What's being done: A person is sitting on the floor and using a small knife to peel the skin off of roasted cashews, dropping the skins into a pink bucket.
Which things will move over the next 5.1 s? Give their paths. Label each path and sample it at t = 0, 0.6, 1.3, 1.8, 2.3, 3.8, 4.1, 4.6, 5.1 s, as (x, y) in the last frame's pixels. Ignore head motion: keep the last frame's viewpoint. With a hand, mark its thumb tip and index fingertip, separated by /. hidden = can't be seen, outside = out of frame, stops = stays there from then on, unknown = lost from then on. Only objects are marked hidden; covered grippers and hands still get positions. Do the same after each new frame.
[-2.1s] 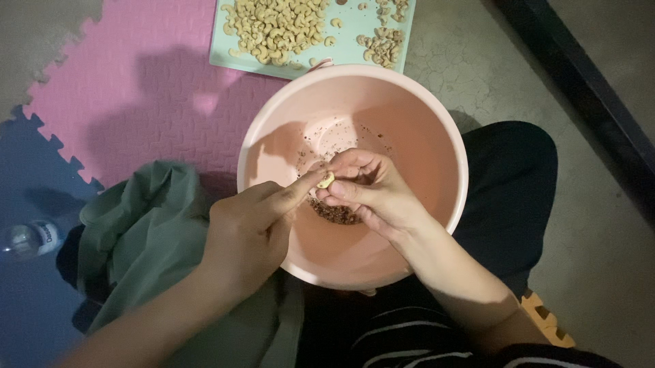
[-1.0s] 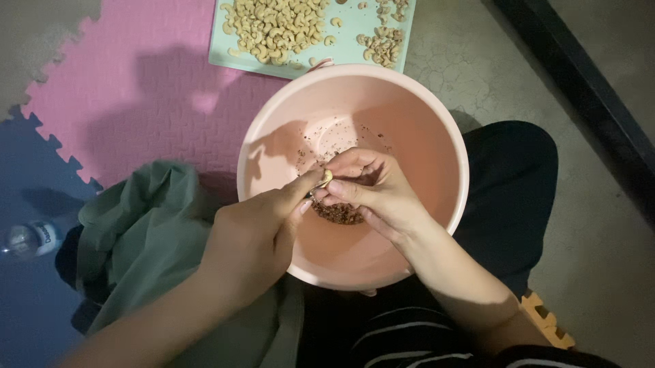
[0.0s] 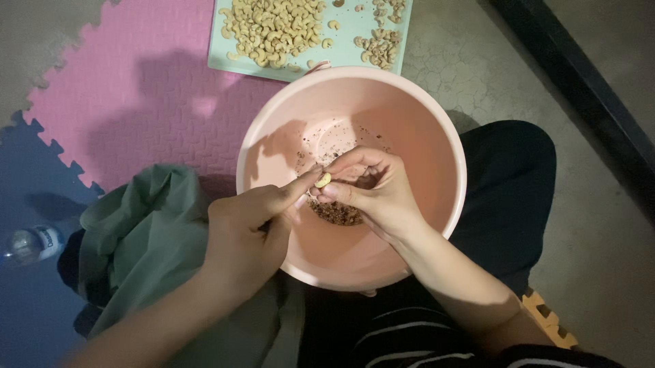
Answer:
right hand: (327, 193)/(329, 175) (320, 191)/(330, 174) (330, 187)/(320, 163) (330, 185)/(324, 172) stops

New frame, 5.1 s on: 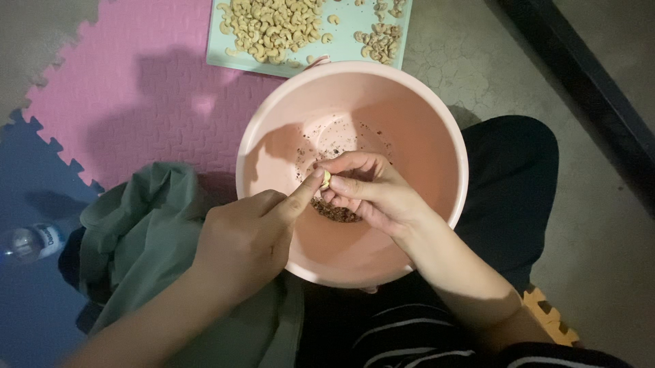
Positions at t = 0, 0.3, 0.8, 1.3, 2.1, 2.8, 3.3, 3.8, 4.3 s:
cashew nut: (325, 180) (326, 178) (326, 178) (327, 179) (325, 170) (334, 186) (348, 196) (351, 188) (351, 187)
small dark-handled knife: hidden hidden hidden hidden (277, 192) (294, 196) (328, 203) hidden hidden
left hand: (286, 210)/(316, 175) (264, 201)/(318, 176) (280, 206)/(316, 175) (269, 210)/(321, 177) (307, 186)/(280, 201) (309, 200)/(312, 202) (300, 228)/(332, 174) (293, 231)/(337, 191) (291, 229)/(340, 192)
right hand: (334, 186)/(322, 169) (334, 184)/(325, 169) (334, 187)/(323, 166) (334, 185)/(327, 170) (327, 181)/(323, 156) (339, 195)/(331, 175) (358, 199)/(343, 183) (359, 194)/(346, 177) (359, 191)/(348, 177)

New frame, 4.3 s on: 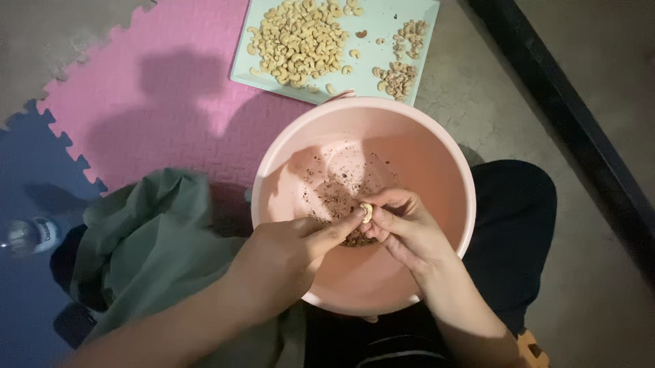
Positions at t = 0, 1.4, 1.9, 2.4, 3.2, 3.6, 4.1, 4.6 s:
cashew nut: (366, 212) (366, 215) (364, 217) (361, 205) (366, 197) (360, 202) stops
small dark-handled knife: hidden (349, 226) hidden hidden hidden (333, 217) hidden hidden
left hand: (306, 248)/(359, 216) (323, 242)/(350, 213) (302, 246)/(351, 215) (309, 239)/(349, 200) (317, 236)/(357, 195) (321, 233)/(333, 195) (317, 243)/(348, 201) (313, 240)/(348, 200)
right hand: (375, 217)/(365, 202) (374, 220)/(362, 202) (373, 223)/(364, 204) (368, 210)/(364, 194) (370, 207)/(362, 184) (368, 214)/(363, 193) (366, 218)/(364, 196) (362, 218)/(368, 198)

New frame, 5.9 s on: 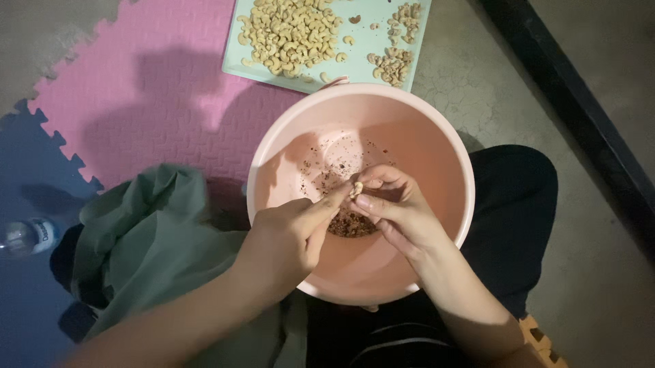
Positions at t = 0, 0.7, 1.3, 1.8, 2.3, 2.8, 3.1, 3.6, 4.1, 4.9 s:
small dark-handled knife: hidden (328, 199) (332, 208) (343, 207) hidden hidden hidden (322, 206) (330, 201) (342, 193)
left hand: (323, 217)/(346, 187) (319, 210)/(336, 180) (329, 216)/(341, 191) (322, 226)/(344, 193) (305, 225)/(344, 193) (311, 217)/(344, 186) (303, 220)/(342, 187) (307, 214)/(346, 193) (300, 232)/(343, 194) (303, 231)/(341, 188)
right hand: (359, 204)/(361, 184) (367, 193)/(355, 171) (364, 198)/(356, 185) (363, 201)/(359, 191) (361, 201)/(359, 192) (360, 201)/(356, 190) (359, 203)/(356, 190) (360, 204)/(360, 194) (357, 197)/(357, 178) (351, 200)/(355, 185)

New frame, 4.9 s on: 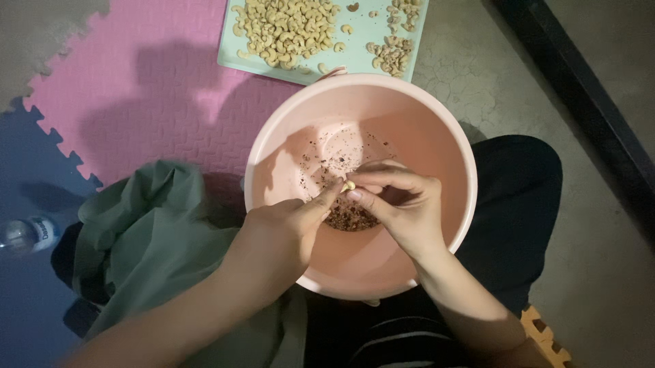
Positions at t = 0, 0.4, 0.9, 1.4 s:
left hand: (300, 227)/(338, 183) (305, 220)/(334, 182) (326, 206)/(345, 175) (319, 207)/(343, 174)

